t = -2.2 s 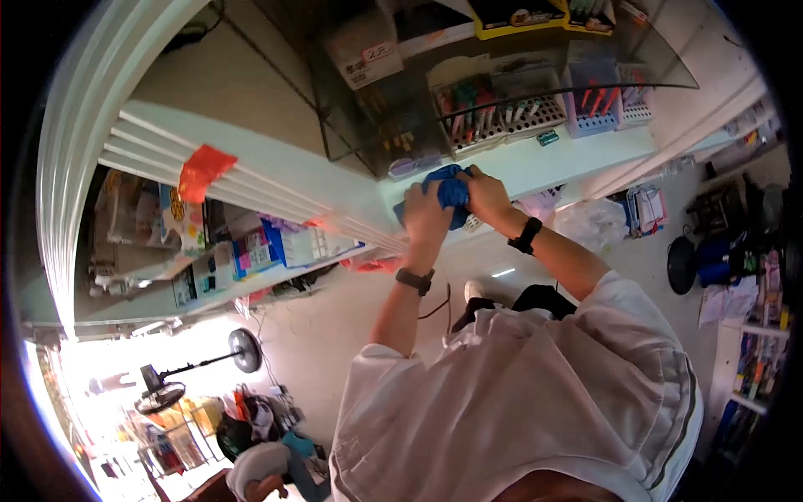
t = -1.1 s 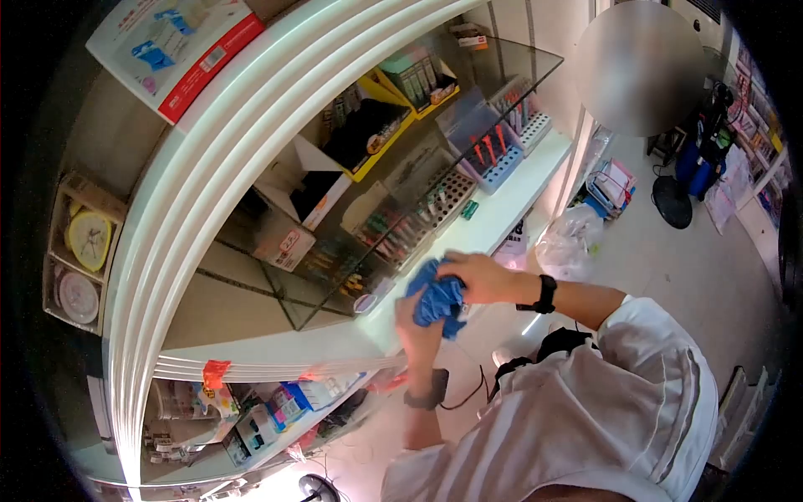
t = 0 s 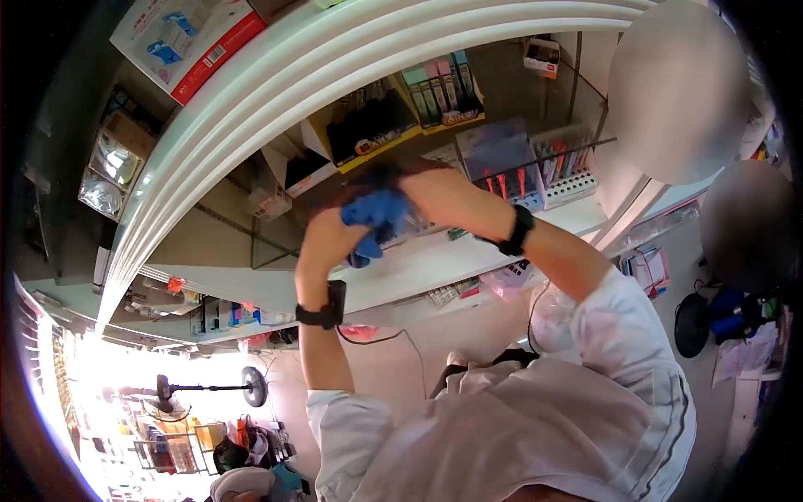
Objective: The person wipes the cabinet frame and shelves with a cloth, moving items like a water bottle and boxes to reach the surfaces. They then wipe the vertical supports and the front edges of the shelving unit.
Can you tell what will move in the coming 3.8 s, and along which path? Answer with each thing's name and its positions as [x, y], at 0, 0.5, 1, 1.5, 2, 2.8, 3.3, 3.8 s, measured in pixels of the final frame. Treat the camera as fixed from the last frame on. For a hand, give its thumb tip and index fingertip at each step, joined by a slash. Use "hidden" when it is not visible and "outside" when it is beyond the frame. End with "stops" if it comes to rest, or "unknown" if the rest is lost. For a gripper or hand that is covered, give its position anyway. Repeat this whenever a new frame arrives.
blue cleaning cloth: [375, 218] [519, 154] [590, 147] [558, 97] [567, 141] [576, 157] [333, 233] [414, 213]
left hand: [373, 225]/[364, 193] [510, 160]/[506, 125] [584, 152]/[583, 133] [551, 96]/[559, 83] [561, 133]/[572, 112] [557, 167]/[570, 145] [325, 235]/[325, 202] [385, 228]/[402, 193]
right hand: [416, 200]/[405, 188] [547, 145]/[534, 134] [614, 146]/[609, 137] [576, 99]/[574, 100] [590, 125]/[583, 122] [600, 156]/[590, 150] [364, 205]/[357, 197] [451, 207]/[431, 190]

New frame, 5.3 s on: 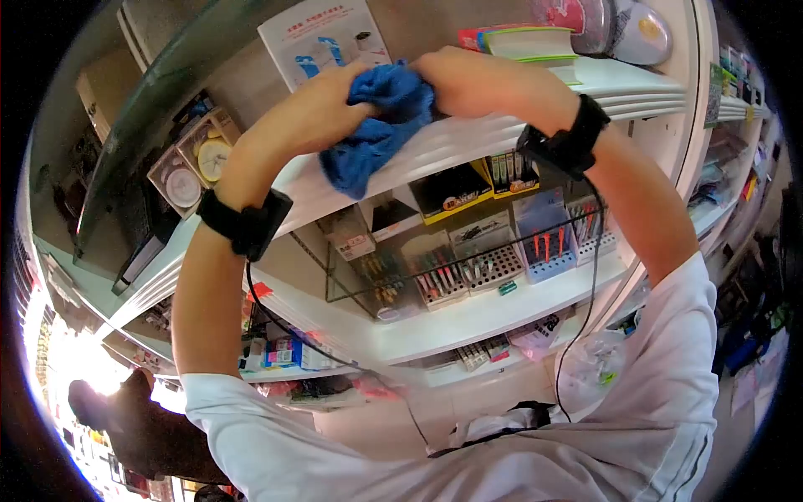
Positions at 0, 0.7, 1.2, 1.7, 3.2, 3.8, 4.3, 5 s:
blue cleaning cloth: [383, 119] [386, 97] [342, 111] [287, 153] [300, 189] [495, 248] [611, 197] [599, 179]
left hand: [366, 120]/[375, 71] [361, 115]/[386, 75] [331, 119]/[348, 89] [269, 175]/[293, 123] [289, 228]/[284, 186] [478, 270]/[489, 231] [601, 204]/[603, 177] [594, 184]/[594, 163]
right hand: [430, 96]/[411, 89] [416, 86]/[417, 80] [370, 90]/[385, 89] [324, 129]/[332, 113] [347, 190]/[312, 172] [517, 255]/[509, 234] [621, 207]/[621, 195] [612, 192]/[608, 188]

